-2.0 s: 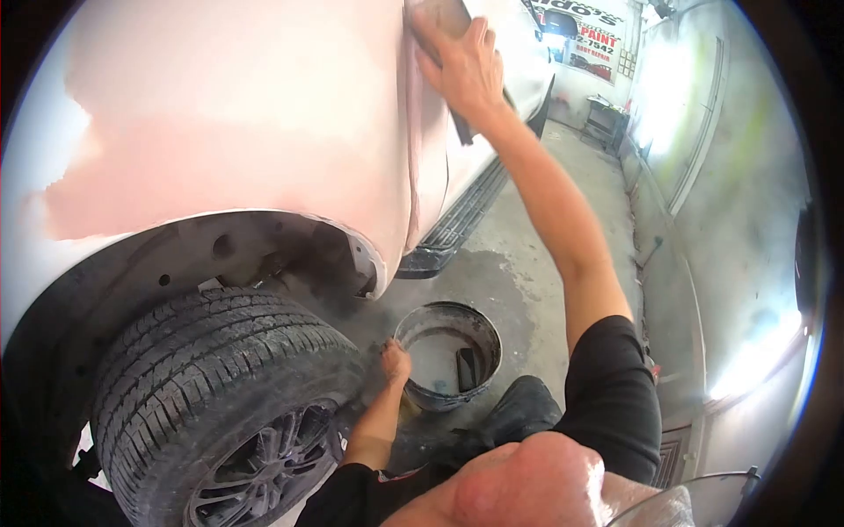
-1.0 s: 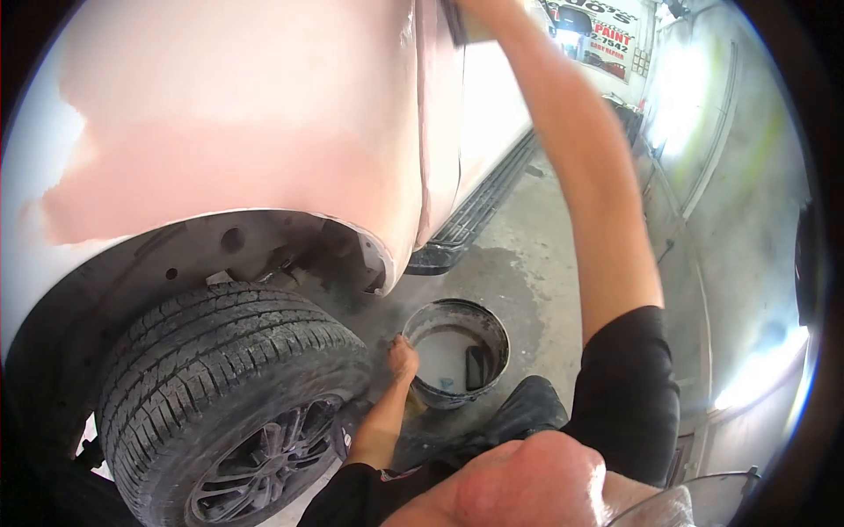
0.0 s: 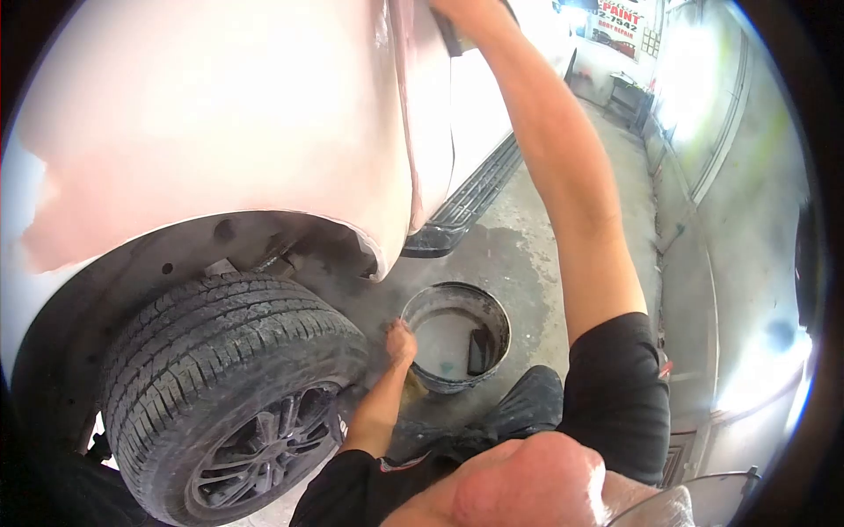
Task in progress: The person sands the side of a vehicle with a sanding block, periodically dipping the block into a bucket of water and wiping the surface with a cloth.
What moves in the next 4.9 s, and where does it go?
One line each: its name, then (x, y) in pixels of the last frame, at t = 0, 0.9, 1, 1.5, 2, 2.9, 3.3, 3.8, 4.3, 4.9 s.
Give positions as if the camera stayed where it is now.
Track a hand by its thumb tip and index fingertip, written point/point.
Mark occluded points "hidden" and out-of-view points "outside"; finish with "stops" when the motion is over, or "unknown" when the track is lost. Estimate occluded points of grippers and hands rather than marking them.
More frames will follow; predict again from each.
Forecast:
wooden sanding block with sandpaper: (459, 24) (506, 317) (508, 318) (508, 316) (507, 313) (509, 314) (509, 313) (510, 312) (510, 313) (482, 325)
left hand: (404, 322)/(400, 322) (455, 353)/(448, 354) (458, 355)/(452, 359) (468, 62)/(452, 46) outside (467, 82)/(428, 43) unknown
right hand: outside (489, 317)/(495, 295) stops

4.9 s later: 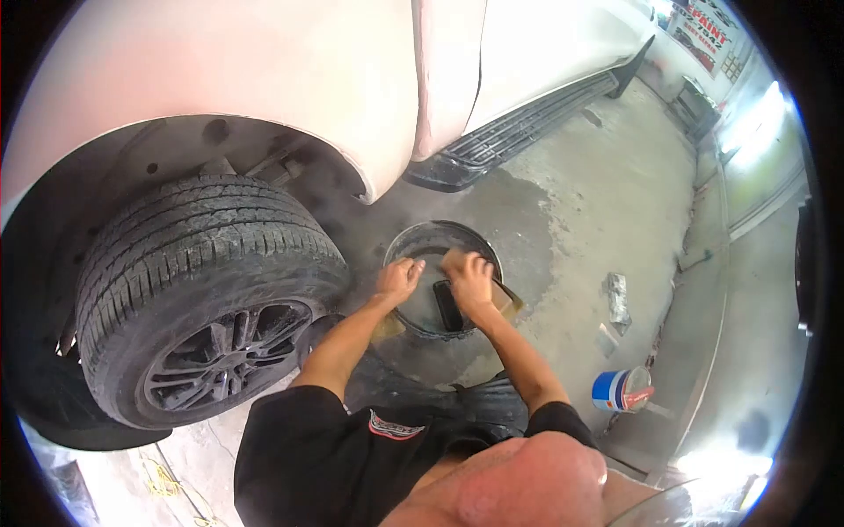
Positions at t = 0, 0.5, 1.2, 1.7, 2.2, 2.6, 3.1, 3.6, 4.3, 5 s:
wooden sanding block with sandpaper: (475, 278) (470, 292) (473, 66) (472, 44) (462, 101) (460, 105) (466, 83) (477, 22) (456, 77) outside
right hand: (456, 278)/(453, 261) (439, 301)/(443, 292) (442, 77)/(435, 34) (427, 41)/(425, 3) (434, 106)/(429, 79) (431, 113)/(422, 83) (437, 94)/(433, 62) outside (424, 75)/(423, 41) outside

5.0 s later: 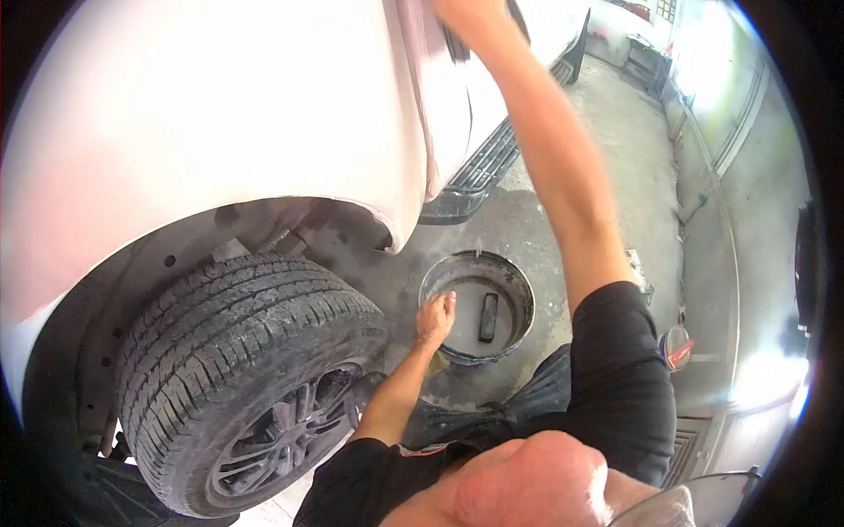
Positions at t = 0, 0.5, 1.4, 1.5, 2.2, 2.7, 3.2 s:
wooden sanding block with sandpaper: (472, 18) (467, 34) (464, 41) (459, 76) (471, 58) (471, 63) (473, 48)
right hand: outside (417, 14)/outside (414, 9)/outside (422, 84)/(419, 45) (423, 50)/(419, 10) (420, 64)/(418, 23) outside

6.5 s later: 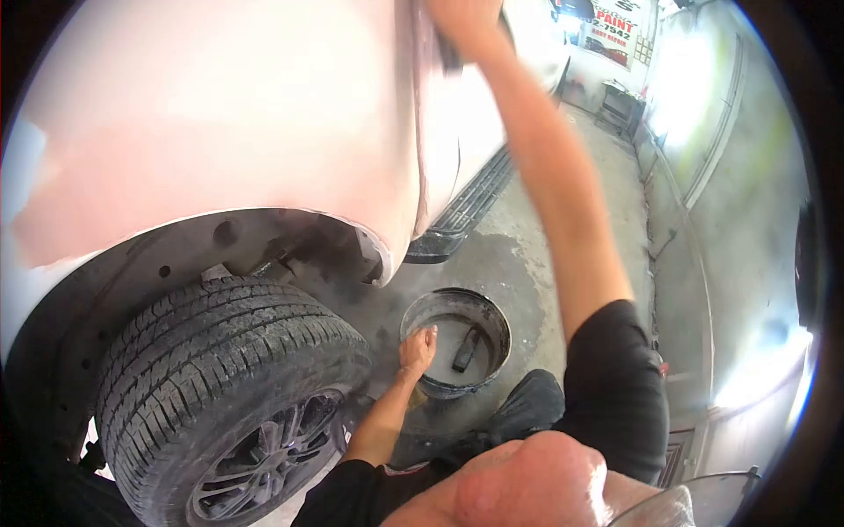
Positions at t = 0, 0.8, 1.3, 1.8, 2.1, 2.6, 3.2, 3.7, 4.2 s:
wooden sanding block with sandpaper: (462, 29) (472, 25) (469, 51) (465, 77) (463, 91) (458, 127) (461, 123) (469, 97) (472, 57)

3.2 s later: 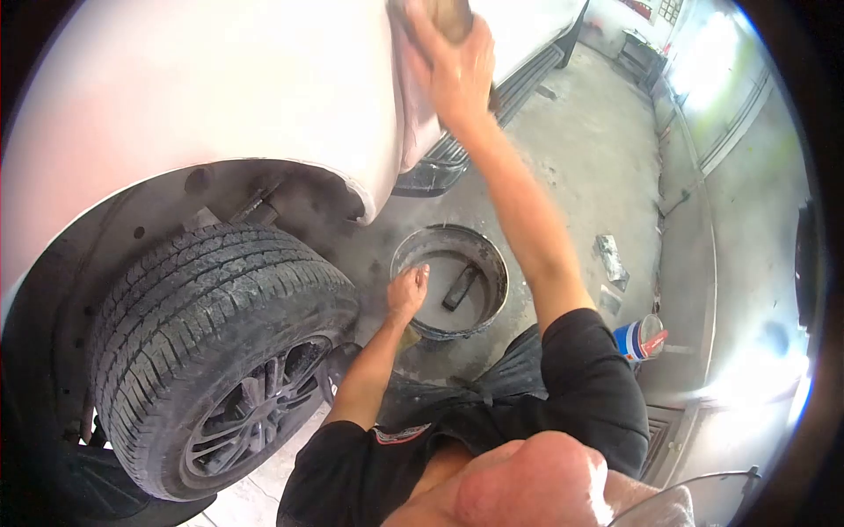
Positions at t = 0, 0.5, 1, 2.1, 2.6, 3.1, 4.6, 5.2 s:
wooden sanding block with sandpaper: (451, 42) (460, 12) outside (501, 257) (500, 257) (501, 255) (502, 255) (480, 275)
left hand: (427, 267)/(418, 278) (427, 268)/(417, 278) (429, 269)/(419, 279) (453, 311)/(436, 317) outside unknown
right hand: (411, 52)/(406, 15) (408, 5)/outside unknown

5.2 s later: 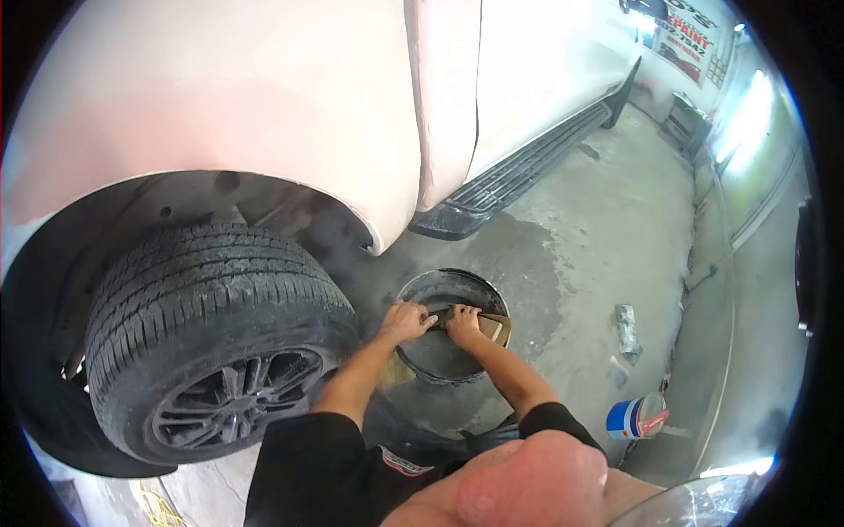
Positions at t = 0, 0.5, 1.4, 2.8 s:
wooden sanding block with sandpaper: (485, 327) (464, 344) (465, 83) outside
right hand: (448, 326)/(454, 318) (449, 354)/(453, 346) (430, 96)/(422, 52) outside

